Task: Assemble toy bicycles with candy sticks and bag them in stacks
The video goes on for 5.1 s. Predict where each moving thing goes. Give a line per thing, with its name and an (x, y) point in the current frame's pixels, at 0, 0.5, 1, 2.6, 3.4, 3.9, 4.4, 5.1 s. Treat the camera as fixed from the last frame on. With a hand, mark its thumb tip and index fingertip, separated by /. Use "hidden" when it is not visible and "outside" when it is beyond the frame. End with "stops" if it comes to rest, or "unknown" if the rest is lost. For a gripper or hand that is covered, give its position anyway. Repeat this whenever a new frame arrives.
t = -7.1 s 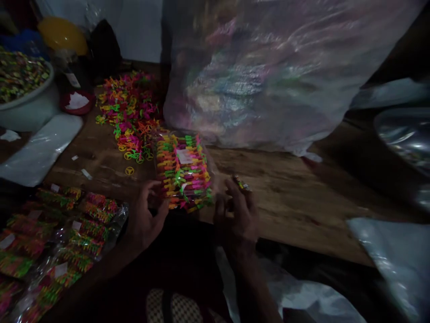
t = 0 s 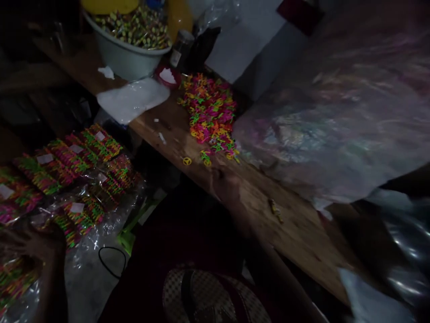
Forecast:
green toy bicycle with pink wheels: hidden hidden hidden (244, 150) (244, 153) (250, 161) (243, 165) (251, 167)
striped candy stick: hidden hidden hidden (235, 164) (258, 162) (258, 167) (257, 169) (266, 170)
right hand: (214, 168)/(210, 169) (200, 164)/(196, 161) (232, 135)/(228, 136) (224, 170)/(225, 160) (250, 165)/(242, 164) (248, 170)/(242, 163) (248, 170)/(237, 168) (256, 172)/(245, 169)

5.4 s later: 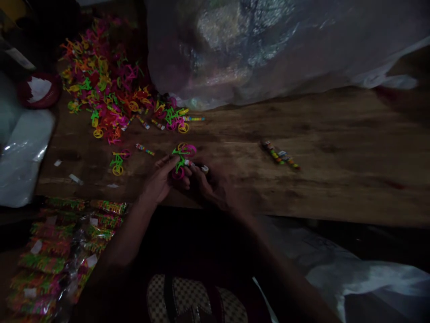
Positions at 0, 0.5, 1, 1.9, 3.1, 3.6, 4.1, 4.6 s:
green toy bicycle with pink wheels: (181, 161) (181, 163) (183, 165) (234, 144) (237, 140) stops
green toy bicycle with yellow and pink wheels: (119, 162) (119, 162) (119, 162) (119, 162) (146, 168) (153, 172) (158, 173) (161, 177)
striped candy stick: (193, 165) (193, 165) (195, 166) (247, 146) (249, 153) stops
striped candy stick: (145, 149) (145, 149) (145, 149) (145, 149) (162, 171) (166, 172) (170, 173) (173, 176)
left hand: (185, 154)/(182, 163) (186, 156)/(183, 161) (192, 157)/(186, 161) (175, 162)/(174, 166) (146, 161)/(144, 161) (152, 164)/(153, 168) (156, 168)/(158, 169) (160, 172)/(165, 171)
right hand: (190, 167)/(183, 170) (190, 168)/(182, 167) (192, 168)/(185, 169) (244, 156)/(241, 150) (160, 173)/(157, 168) (164, 176)/(162, 170) (169, 175)/(165, 173) (177, 185)/(169, 177)

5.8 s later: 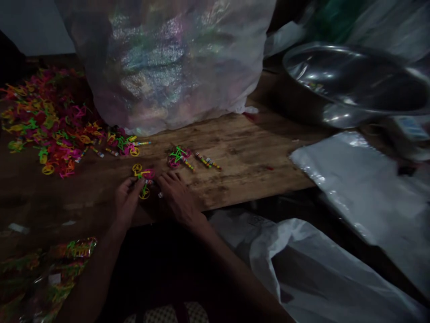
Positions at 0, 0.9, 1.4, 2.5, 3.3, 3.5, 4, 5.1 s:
green toy bicycle with yellow and pink wheels: (145, 183) (210, 166) stops
striped candy stick: (155, 184) (180, 171) (180, 171) (180, 171) hidden hidden hidden hidden
pair of striped candy sticks: (207, 161) (211, 164) (204, 165) (202, 168) (196, 167) (188, 172) (155, 188) (153, 194)
pink toy bicycle with candy stick: (132, 146) (132, 146) (132, 146) (132, 146) (173, 161) (172, 165) stops
green and pink toy bicycle: hidden hidden hidden hidden (114, 174) (114, 174) (114, 174) (129, 186)
left hand: (149, 179)/(144, 180) (152, 183)/(152, 182) (118, 160)/(119, 157) (112, 160)/(115, 151) (176, 164)/(177, 156) (138, 157)/(142, 154) (110, 174)/(117, 170) (129, 188)/(132, 188)
right hand: (156, 188)/(153, 187) (219, 161)/(216, 160) (196, 165)/(198, 164) (197, 168)/(198, 166) (188, 169)/(188, 165) (174, 170)/(174, 167) (148, 189)/(146, 189) (141, 195)/(136, 191)

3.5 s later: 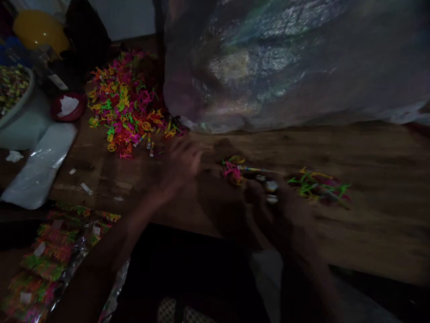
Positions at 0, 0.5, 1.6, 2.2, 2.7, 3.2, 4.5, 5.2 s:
pair of striped candy sticks: (271, 190) (208, 195) (209, 202) (211, 217) (214, 217) (223, 221) (190, 172) (156, 162)
green and pink toy bicycle: (167, 163) (167, 163) (183, 183) (185, 193) (190, 192) (195, 196) (282, 175) (282, 175)
left hand: (200, 153)/(204, 149) (162, 162)/(168, 159) (187, 188)/(186, 186) (188, 196)/(186, 195) (191, 195)/(190, 195) (203, 201)/(201, 198) (154, 151)/(151, 144) (151, 150)/(148, 143)
right hand: (248, 181)/(243, 176) (203, 193)/(198, 190) (195, 197)/(188, 190) (199, 205)/(191, 198) (201, 209)/(194, 197) (208, 215)/(202, 205) (195, 173)/(188, 170) (165, 168)/(160, 158)

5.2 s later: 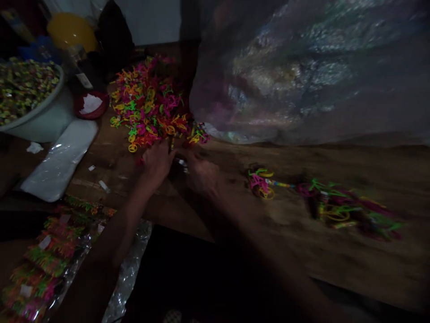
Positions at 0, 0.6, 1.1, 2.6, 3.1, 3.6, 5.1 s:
pair of striped candy sticks: (183, 165) (204, 186) (214, 184) (243, 214) (243, 220) (242, 226) hidden
yellow toy bicycle with green wheel: hidden hidden (142, 139) (225, 201) (226, 203) (220, 208) (300, 188)
striped candy stick: hidden (189, 172) (199, 171) (219, 196) (219, 199) (219, 202) hidden
left hand: (172, 152)/(169, 145) (174, 157)/(175, 148) (149, 142)/(145, 137) (213, 191)/(202, 186) (214, 193)/(210, 192) (215, 196)/(211, 198) (141, 162)/(138, 160)
right hand: (187, 171)/(181, 161) (198, 182)/(193, 185) (203, 179)/(199, 180) (227, 209)/(214, 200) unknown

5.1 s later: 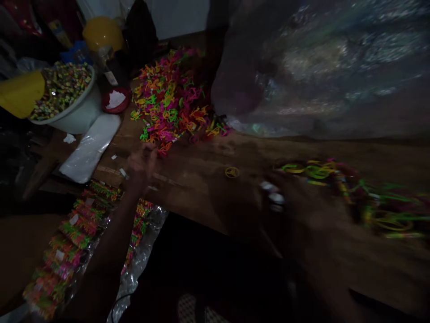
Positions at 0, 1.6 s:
orange and pink toy bicycle: (152, 150) (215, 180)
left hand: (160, 151)/(157, 148) (206, 167)/(204, 179)

